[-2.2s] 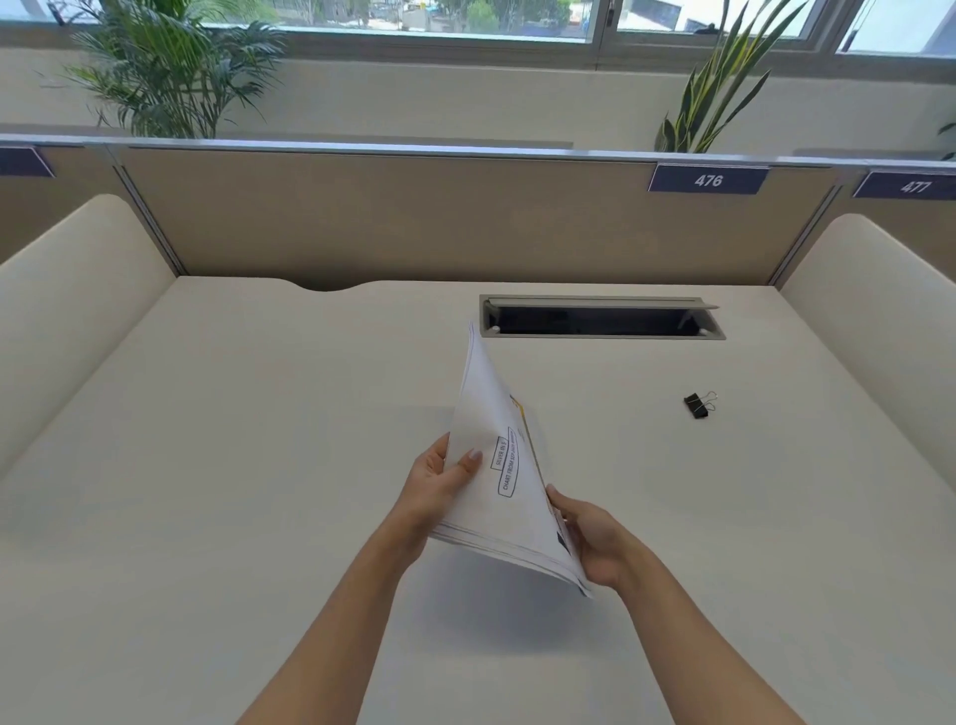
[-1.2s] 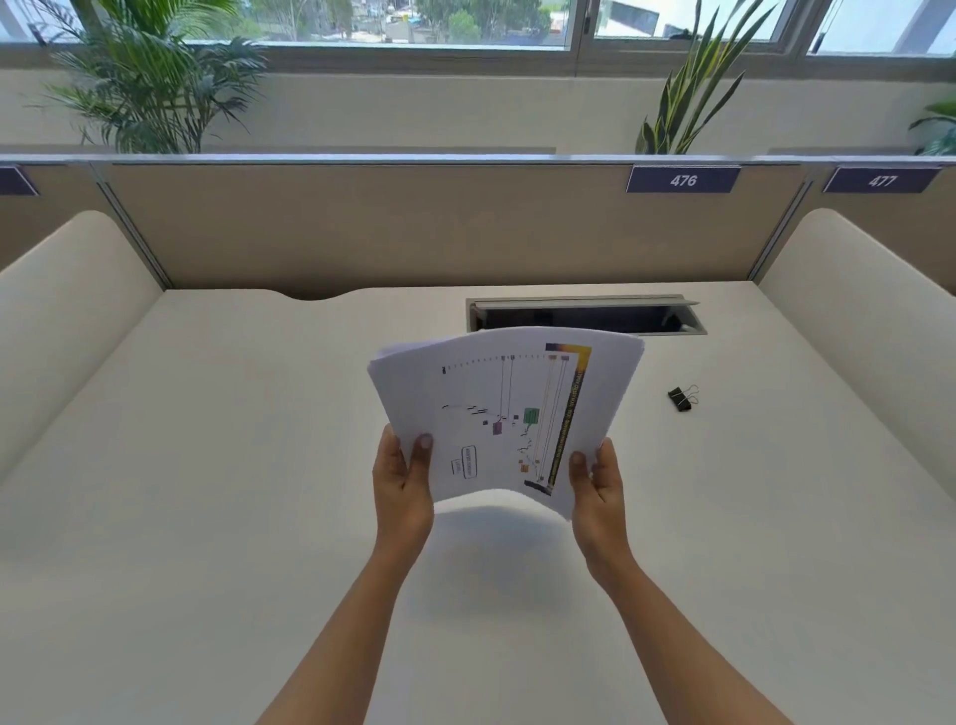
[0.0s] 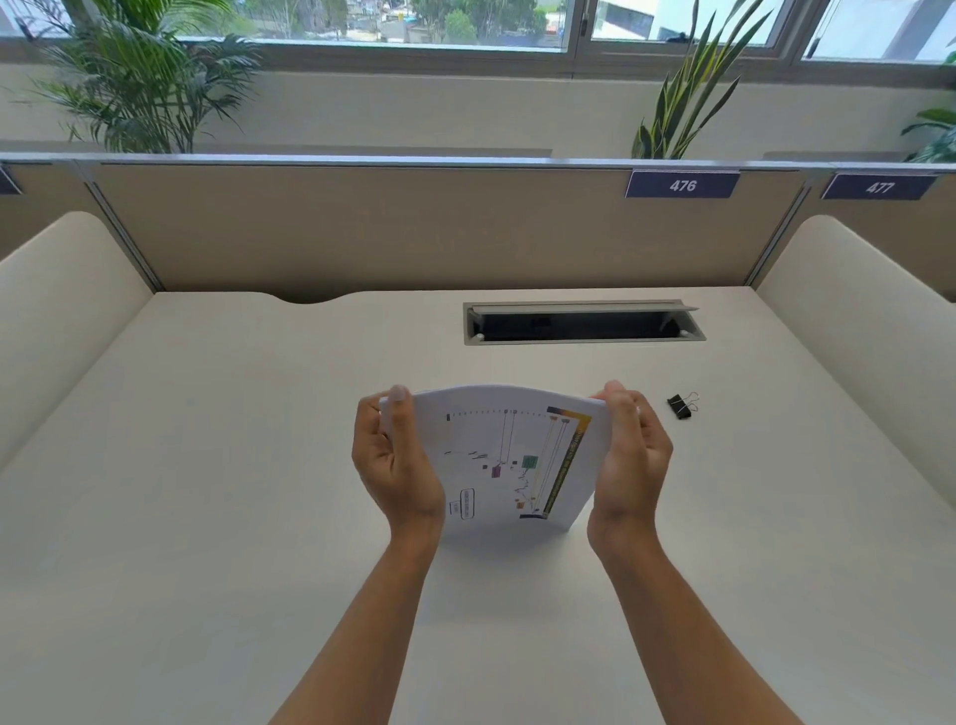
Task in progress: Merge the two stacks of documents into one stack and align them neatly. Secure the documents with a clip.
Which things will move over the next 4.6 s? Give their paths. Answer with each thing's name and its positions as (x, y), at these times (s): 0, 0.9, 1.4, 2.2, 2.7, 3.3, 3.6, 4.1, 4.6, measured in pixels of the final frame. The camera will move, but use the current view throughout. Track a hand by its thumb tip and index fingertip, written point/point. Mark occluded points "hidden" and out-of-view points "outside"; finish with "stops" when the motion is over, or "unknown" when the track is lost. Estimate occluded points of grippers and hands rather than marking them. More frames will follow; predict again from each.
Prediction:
stack of printed documents: (500, 463) (506, 455) (505, 451) (508, 502) (511, 509) stops
black binder clip: (681, 407) (681, 407) (681, 407) (681, 407) (681, 407) (681, 407) (678, 401) (653, 408) (556, 443)
left hand: (393, 393)/(414, 416) (415, 425)/(423, 435) (423, 438)/(426, 440) (445, 465)/(435, 478) (454, 474)/(441, 451) stops
right hand: (617, 388)/(592, 419) (586, 427)/(580, 414) (576, 455)/(576, 430) (570, 502)/(565, 492) (572, 505)/(579, 488) (673, 412)/(687, 385) (689, 401)/(701, 407) (662, 408)/(662, 412) (561, 445)/(568, 455)

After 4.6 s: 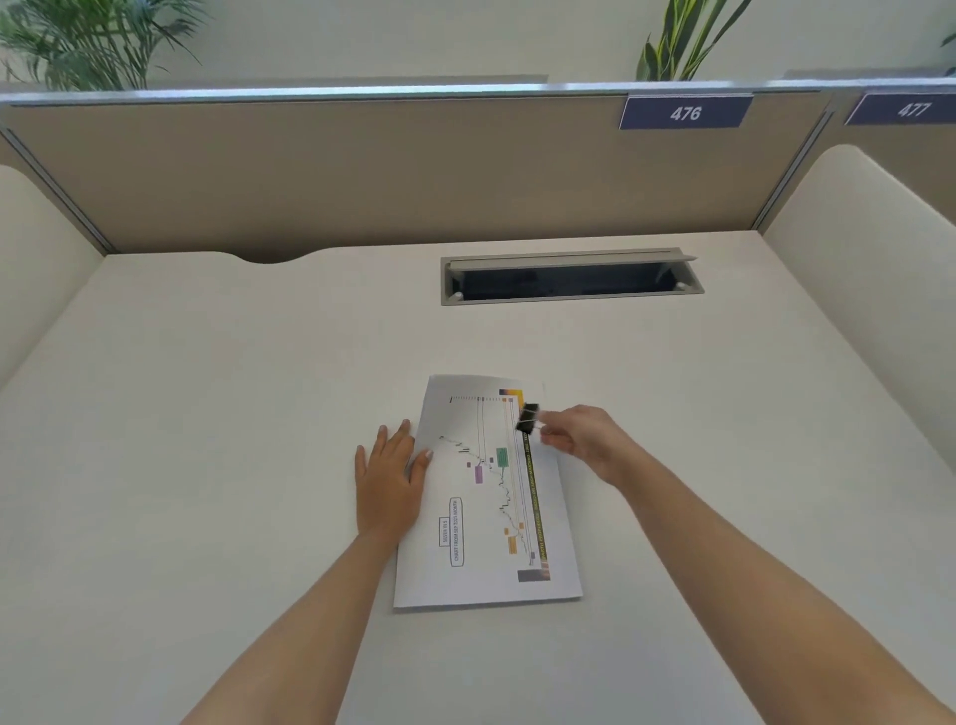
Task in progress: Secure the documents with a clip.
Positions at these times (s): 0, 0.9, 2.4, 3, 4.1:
stack of printed documents: (487, 484) (480, 490) (480, 488) (478, 488) (465, 476)
black binder clip: (529, 419) (490, 474) (469, 386) (442, 396) (407, 385)
left hand: (423, 452)/(412, 423) (421, 453)/(412, 474) (410, 459)/(403, 475) (411, 456)/(399, 475) (402, 485)/(391, 456)
right hand: (538, 418)/(546, 428) (488, 488)/(507, 460) (506, 368)/(487, 364) (477, 384)/(451, 367) (528, 592)/(503, 518)

